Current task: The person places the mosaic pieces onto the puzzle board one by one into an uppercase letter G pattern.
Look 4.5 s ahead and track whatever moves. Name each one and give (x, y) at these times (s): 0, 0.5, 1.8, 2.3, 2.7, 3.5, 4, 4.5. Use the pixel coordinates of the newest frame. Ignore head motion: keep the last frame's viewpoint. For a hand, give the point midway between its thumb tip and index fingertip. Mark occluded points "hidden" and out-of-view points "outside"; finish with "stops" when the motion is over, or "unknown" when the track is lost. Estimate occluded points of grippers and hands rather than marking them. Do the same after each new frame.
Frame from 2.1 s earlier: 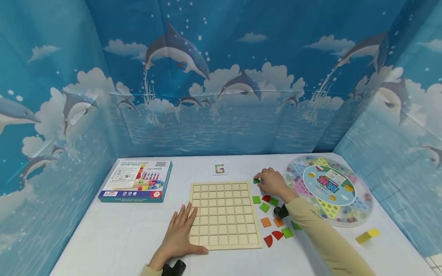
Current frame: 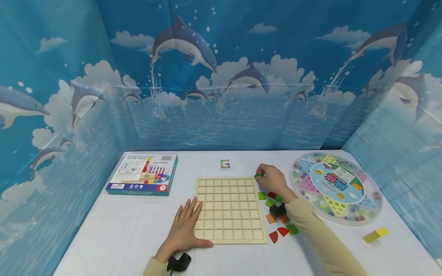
dark green quarter-circle tile: (257, 176) (232, 184) (211, 190) stops
right hand: (263, 177) (238, 183) (218, 188) (218, 192) (216, 190) (218, 190) (248, 186) (267, 194)

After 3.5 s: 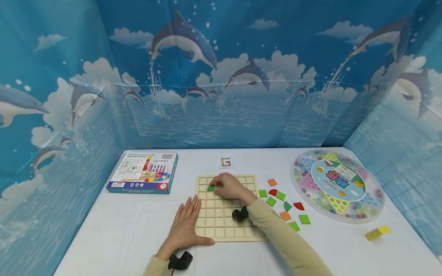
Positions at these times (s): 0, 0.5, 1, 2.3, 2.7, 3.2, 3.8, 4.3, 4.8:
light green square tile: (262, 193) (263, 193) (263, 193) (247, 186) (227, 186) (219, 187) stops
right hand: (218, 188) (249, 184) (267, 192) (253, 184) (231, 186) (225, 185) stops

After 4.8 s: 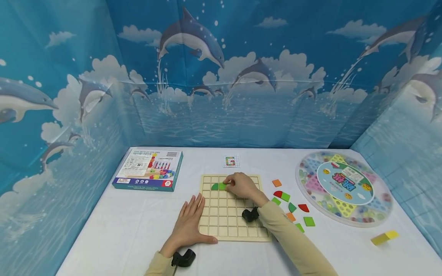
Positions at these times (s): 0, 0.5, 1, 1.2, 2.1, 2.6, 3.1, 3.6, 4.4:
orange square tile: (277, 182) (277, 182) (276, 183) (276, 183) (273, 183) (258, 179) (233, 185) stops
right hand: (231, 187) (247, 180) (277, 180) (281, 185) (278, 183) (261, 181) (239, 184) stops

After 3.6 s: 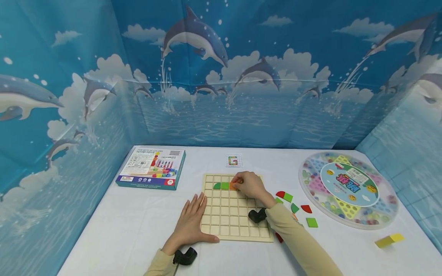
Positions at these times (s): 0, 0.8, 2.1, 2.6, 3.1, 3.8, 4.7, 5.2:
dark green quarter-circle tile: (294, 208) (294, 208) (294, 208) (294, 208) (293, 206) (287, 197) (253, 184) (243, 184)
right hand: (239, 184) (240, 184) (298, 200) (299, 210) (297, 208) (290, 199) (257, 187) (248, 184)

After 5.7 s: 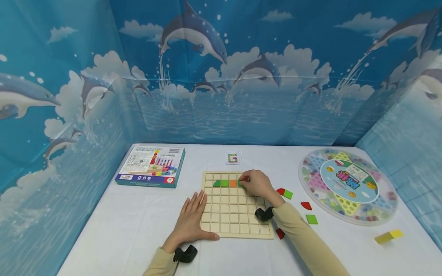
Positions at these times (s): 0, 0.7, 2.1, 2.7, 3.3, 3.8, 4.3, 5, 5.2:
light green square tile: hidden hidden (276, 198) (277, 198) (276, 200) (262, 192) (233, 191) (218, 190) (218, 190)
right hand: (246, 183) (249, 185) (287, 200) (284, 200) (284, 201) (268, 192) (240, 190) (225, 189) (224, 189)

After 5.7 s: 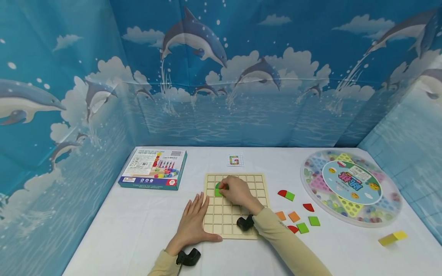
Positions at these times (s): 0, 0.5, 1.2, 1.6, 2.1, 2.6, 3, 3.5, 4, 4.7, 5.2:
right hand: (226, 191) (226, 192) (251, 194) (282, 189) (292, 196) (295, 198) (294, 197) (294, 196) (295, 196) (285, 214) (288, 214)

